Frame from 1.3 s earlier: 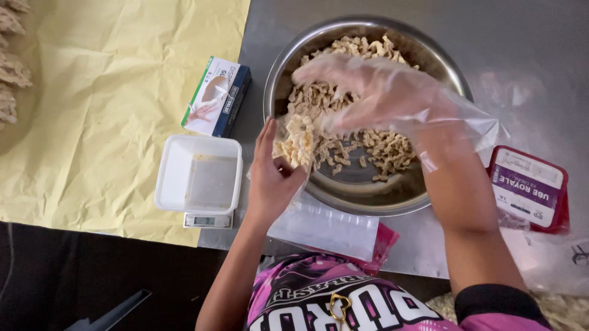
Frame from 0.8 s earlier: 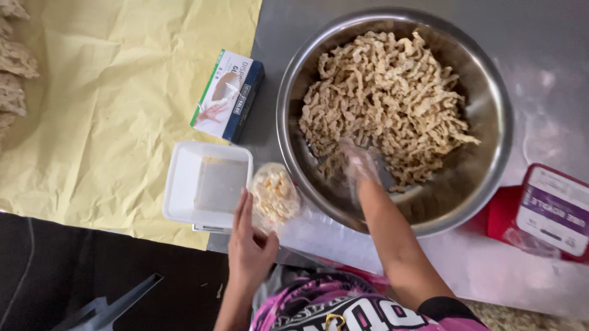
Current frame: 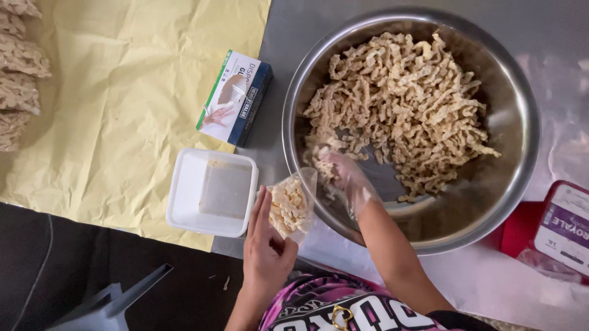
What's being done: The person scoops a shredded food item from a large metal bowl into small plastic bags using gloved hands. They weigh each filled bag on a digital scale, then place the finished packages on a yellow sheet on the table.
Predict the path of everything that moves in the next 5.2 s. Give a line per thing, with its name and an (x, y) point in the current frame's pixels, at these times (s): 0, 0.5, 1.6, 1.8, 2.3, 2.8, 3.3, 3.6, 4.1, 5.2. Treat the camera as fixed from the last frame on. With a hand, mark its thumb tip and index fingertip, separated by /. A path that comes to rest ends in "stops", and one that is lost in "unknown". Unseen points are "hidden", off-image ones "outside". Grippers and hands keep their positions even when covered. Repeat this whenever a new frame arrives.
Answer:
clear plastic bag of shredded food: (290, 206) (312, 211) (297, 215) (308, 222) (234, 259) (229, 200) (235, 193) (235, 193) (235, 193) (237, 180)
handful of shredded food: (325, 163) (362, 135) hidden hidden hidden hidden hidden hidden hidden hidden
handful of shredded food: hidden hidden hidden hidden hidden hidden hidden hidden (377, 148) (257, 144)
left hand: (287, 240)/(266, 192) (331, 223)/(304, 173) (302, 226)/(279, 182) (289, 230)/(276, 183) (167, 204)/(182, 147) (204, 189)/(233, 157) (159, 273)/(134, 262) (214, 323)/(192, 322) (246, 317)/(232, 313) (217, 203)/(198, 191)
right hand: (322, 158)/(319, 151) (354, 174)/(352, 121) (392, 158)/(382, 161) (387, 175)/(383, 176) (386, 167)/(386, 169) (394, 167)/(392, 168) (348, 170)/(381, 131) (328, 152)/(346, 119) (379, 151)/(383, 148) (242, 179)/(242, 150)

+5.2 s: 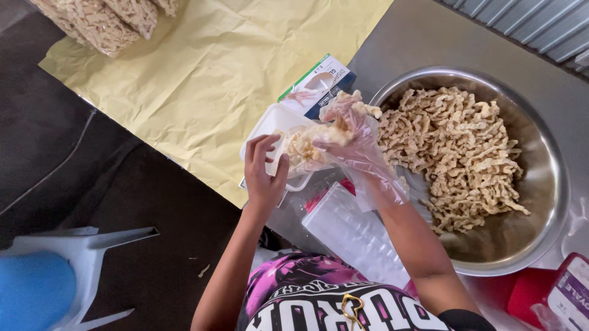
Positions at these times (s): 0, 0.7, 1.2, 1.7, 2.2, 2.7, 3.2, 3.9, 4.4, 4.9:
clear plastic bag of shredded food: (299, 150) (301, 146) (301, 146) (301, 146) (293, 95) hidden hidden outside outside outside
small piece of shredded food: hidden (385, 114) (385, 114) (385, 114) (385, 114) (385, 114) (381, 129) hidden hidden hidden
left hand: (285, 155)/(279, 137) (237, 170)/(233, 160) (222, 188)/(219, 181) (245, 185)/(241, 172) (256, 96)/(262, 82) unknown
right hand: (314, 144)/(329, 121) (421, 135)/(421, 138) (426, 210)/(424, 203) (410, 200)/(421, 190) (344, 178)/(347, 171) (362, 150)/(367, 145) (377, 141)/(380, 136) (334, 180)/(347, 175) unknown

